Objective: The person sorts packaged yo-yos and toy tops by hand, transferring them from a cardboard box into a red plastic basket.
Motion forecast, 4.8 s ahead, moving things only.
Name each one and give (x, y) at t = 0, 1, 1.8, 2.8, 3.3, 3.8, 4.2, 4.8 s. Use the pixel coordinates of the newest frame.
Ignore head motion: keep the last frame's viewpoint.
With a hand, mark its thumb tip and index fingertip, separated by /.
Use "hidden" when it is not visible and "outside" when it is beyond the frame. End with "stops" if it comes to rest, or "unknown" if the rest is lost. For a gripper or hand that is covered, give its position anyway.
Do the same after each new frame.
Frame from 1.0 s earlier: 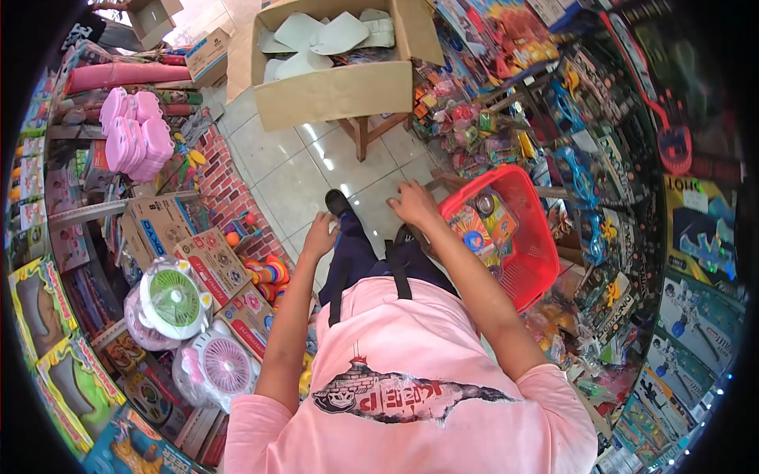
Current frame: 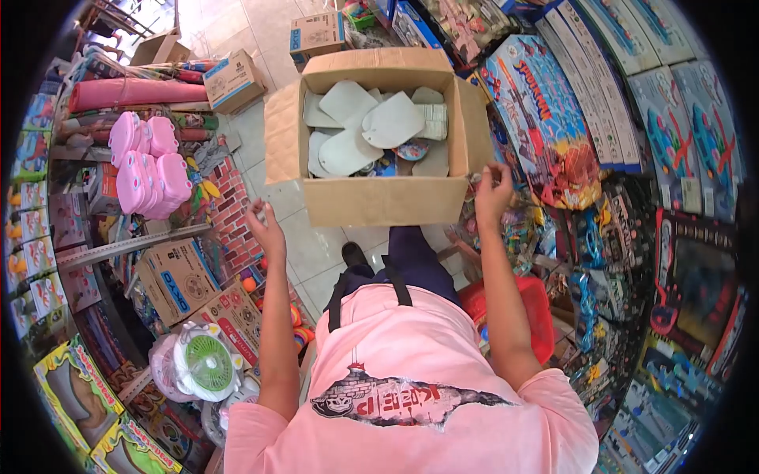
blue yo-yo on red backing card: (393, 121) (391, 98) (312, 198) (313, 267) (393, 308) (459, 377) (495, 369) (517, 326)
clear green yo-yo on red backing card: (350, 152) (350, 152) (340, 152) (407, 253) (445, 345) (487, 404) (495, 400) (520, 354)
left hand: (267, 205)/(260, 201) (368, 134)/(351, 129) (318, 212)/(306, 218) (315, 287)/(304, 266) (391, 330)/(379, 296) (451, 388)/(452, 369) (488, 381)/(491, 357) (513, 333)/(518, 310)
right hand: (488, 169)/(489, 166) (398, 100)/(395, 109) (365, 153)/(353, 143) (434, 255)/(423, 249) (480, 349)/(467, 338) (492, 417)/(491, 403) (505, 409)/(500, 400) (526, 358)/(520, 352)

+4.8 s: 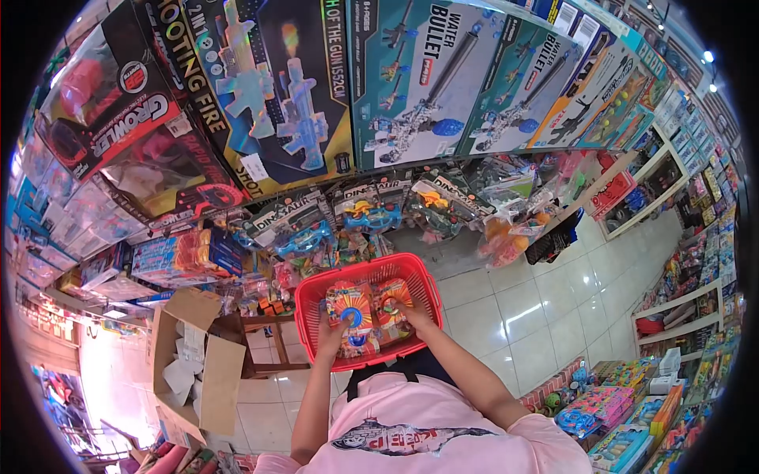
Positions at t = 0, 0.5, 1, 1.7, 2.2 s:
blue yo-yo on red backing card: (350, 309) (351, 311) (372, 300) (392, 292) (399, 299)
left hand: (349, 319)/(335, 305) (351, 319)/(333, 302) (368, 307)/(352, 298) (396, 311)/(389, 293) (386, 325)/(387, 312)
right hand: (393, 301)/(394, 301) (396, 296)/(403, 302) (395, 296)/(402, 296) (397, 309)/(406, 296) (413, 332)/(418, 314)

